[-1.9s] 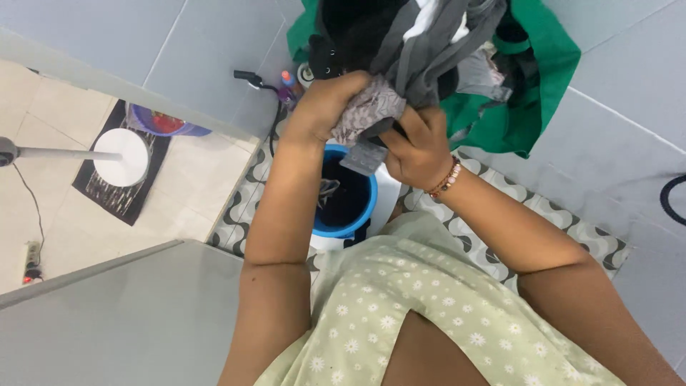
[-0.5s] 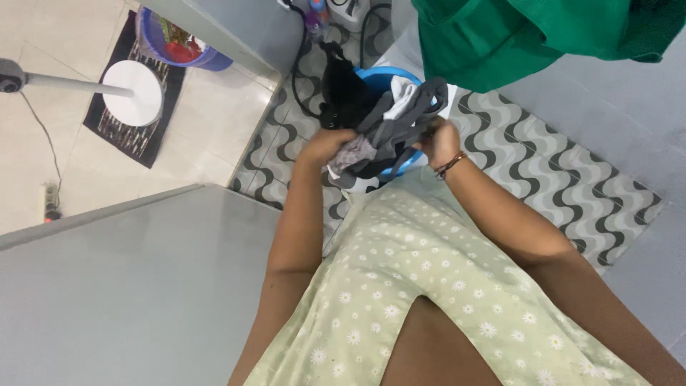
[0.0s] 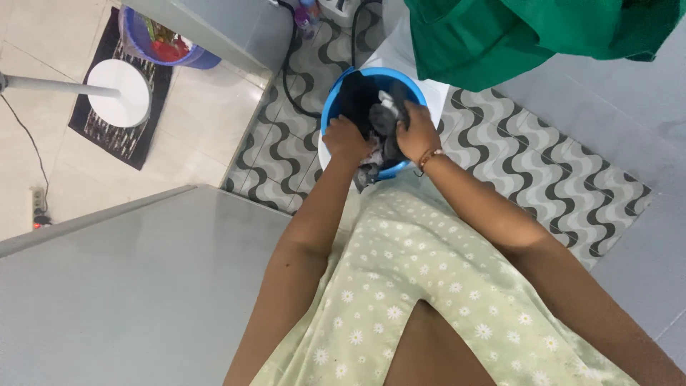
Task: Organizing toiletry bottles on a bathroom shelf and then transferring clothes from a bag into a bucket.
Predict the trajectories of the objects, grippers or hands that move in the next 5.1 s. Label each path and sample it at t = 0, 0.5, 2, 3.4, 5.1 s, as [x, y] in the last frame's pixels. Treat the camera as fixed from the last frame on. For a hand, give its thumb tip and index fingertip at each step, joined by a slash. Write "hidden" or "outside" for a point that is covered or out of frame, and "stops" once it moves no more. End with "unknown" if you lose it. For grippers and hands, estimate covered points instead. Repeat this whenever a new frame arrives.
green fabric bag: [514, 32] [514, 32] [420, 71] [421, 59] hidden
bundle of black, grey and white clothes: [375, 127] [367, 126] [325, 163] [325, 163] hidden
grey-green garment: hidden hidden outside outside [361, 132]
left hand: [375, 143]/[339, 123] [359, 136]/[337, 120] unknown
right hand: [398, 126]/[402, 106] [382, 150]/[373, 127] outside outside [411, 104]/[408, 88]

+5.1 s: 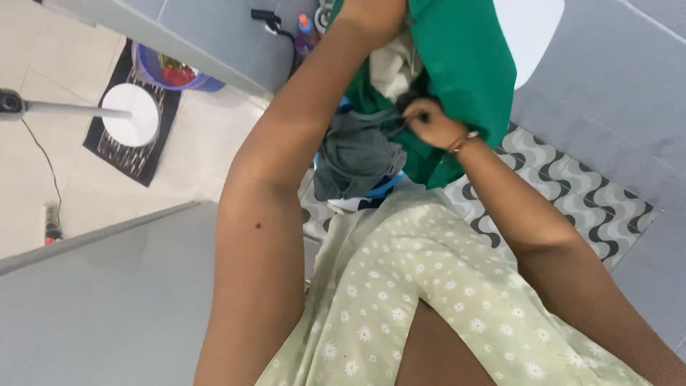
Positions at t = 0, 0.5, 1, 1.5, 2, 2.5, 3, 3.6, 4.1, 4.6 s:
green fabric bag: hidden [452, 35] [438, 50] [439, 73] [439, 84] [415, 65] [412, 51] [438, 64] [420, 76] [427, 79]
bundle of maroon and grey clothes: hidden [457, 66] [435, 77] [466, 57] [449, 66] [432, 73] [437, 67] [351, 130] [362, 133] [384, 144]
right hand: [408, 126]/[405, 111] [460, 31]/outside [449, 51]/[453, 22] [473, 52]/[471, 33] [460, 58]/[460, 41] [446, 44]/[452, 32] [457, 43]/[466, 32] [378, 136]/[380, 119] [404, 137]/[397, 124] [472, 160]/[494, 133]

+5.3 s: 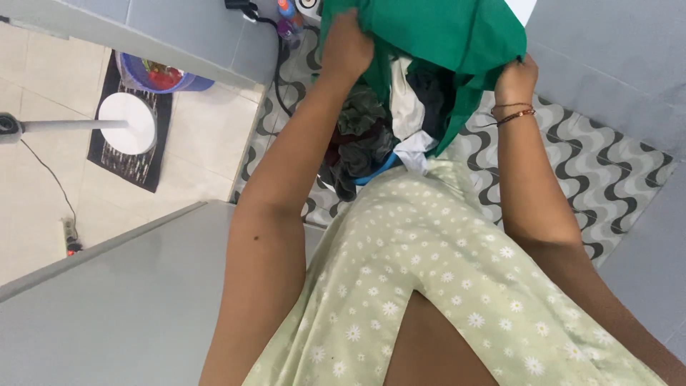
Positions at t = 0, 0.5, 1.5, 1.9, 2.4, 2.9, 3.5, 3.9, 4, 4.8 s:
green fabric bag: [434, 43] [458, 40] outside outside outside [434, 44] stops
bundle of maroon and grey clothes: [354, 145] [354, 145] [354, 145] [354, 145] [354, 145] [354, 145] [351, 133] [359, 148] [359, 148] [338, 126]
small white cloth: [415, 150] [415, 150] [415, 150] [417, 54] [423, 51] [436, 46] stops
left hand: [365, 31]/[363, 12] outside outside outside [414, 59]/[382, 6] [382, 46]/[372, 1] [331, 172]/[342, 176] [343, 150]/[352, 158] [344, 152]/[353, 157] [336, 163]/[330, 160]
right hand: [513, 49]/[501, 55] outside [458, 51]/outside [416, 57]/[420, 22] [411, 2]/outside [490, 46]/[504, 20] [347, 107]/[353, 72] [378, 160]/[360, 136] [376, 163]/[362, 139] [416, 141]/[417, 142]

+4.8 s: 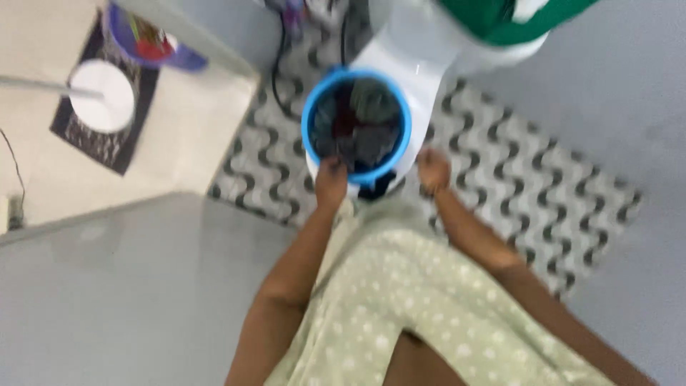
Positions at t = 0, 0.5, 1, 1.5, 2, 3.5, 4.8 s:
green fabric bag: [504, 16] [504, 16] [504, 16] [504, 16] [504, 16] [450, 1] [444, 16]
small white cloth: [527, 9] [527, 9] [527, 9] [527, 9] [527, 9] [428, 42] outside
black sock: [376, 187] [375, 208] [331, 234] [326, 242] [377, 198] [364, 181] [364, 181]
left hand: [343, 163]/[337, 160] [366, 151]/[355, 135] [360, 128]/[347, 111] [331, 116]/[336, 118] [361, 160]/[345, 141] unknown
right hand: [422, 152]/[422, 154] [388, 197]/[393, 178] [375, 185]/[372, 176] [403, 150]/[385, 138] [398, 150]/[389, 137] outside [412, 51]/[398, 22]

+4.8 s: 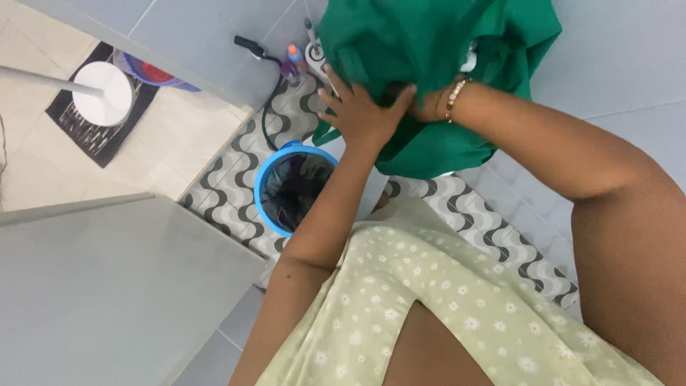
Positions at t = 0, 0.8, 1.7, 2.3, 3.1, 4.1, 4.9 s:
green fabric bag: [434, 70] [448, 78] [460, 81] [459, 112] [481, 84] [433, 84] [482, 103]
bundle of beige clothes: hidden [449, 75] [453, 82] [547, 66] [326, 151] [340, 143] [340, 143]
pink cloth: hidden hidden hidden [447, 69] hidden [456, 61] [341, 157]
left hand: [399, 93]/[335, 66] [406, 98]/[401, 91] [415, 51]/[412, 45] [421, 62]/[399, 36] [317, 164]/[307, 153] [392, 118]/[356, 74] [337, 182]/[326, 155]
right hand: [405, 91]/[398, 66] [446, 149]/[431, 137] [465, 77]/[466, 49] [623, 38]/[604, 31] [346, 156]/[347, 148] [476, 67]/[481, 41] [353, 192]/[345, 162]

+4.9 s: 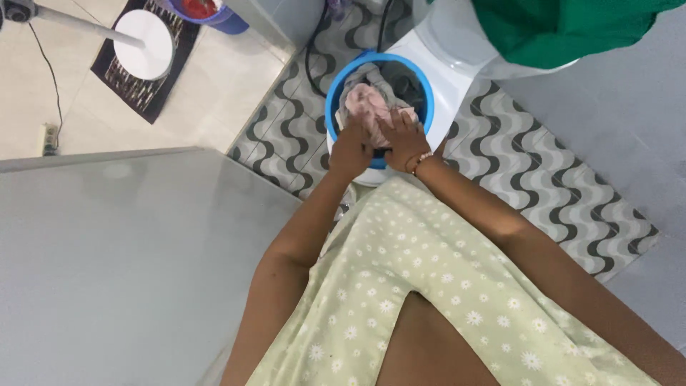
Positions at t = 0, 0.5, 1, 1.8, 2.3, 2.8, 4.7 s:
green fabric bag: [557, 27] [557, 27] hidden hidden [522, 32] [513, 36] [505, 68]
pink cloth: [375, 113] [356, 156] stops
yellow-green cloth: hidden hidden hidden [514, 4] [514, 4] [514, 4] outside
left hand: [370, 141]/[358, 111] [392, 92]/[383, 71] unknown
right hand: [388, 152]/[379, 118] [486, 70]/[480, 56] unknown

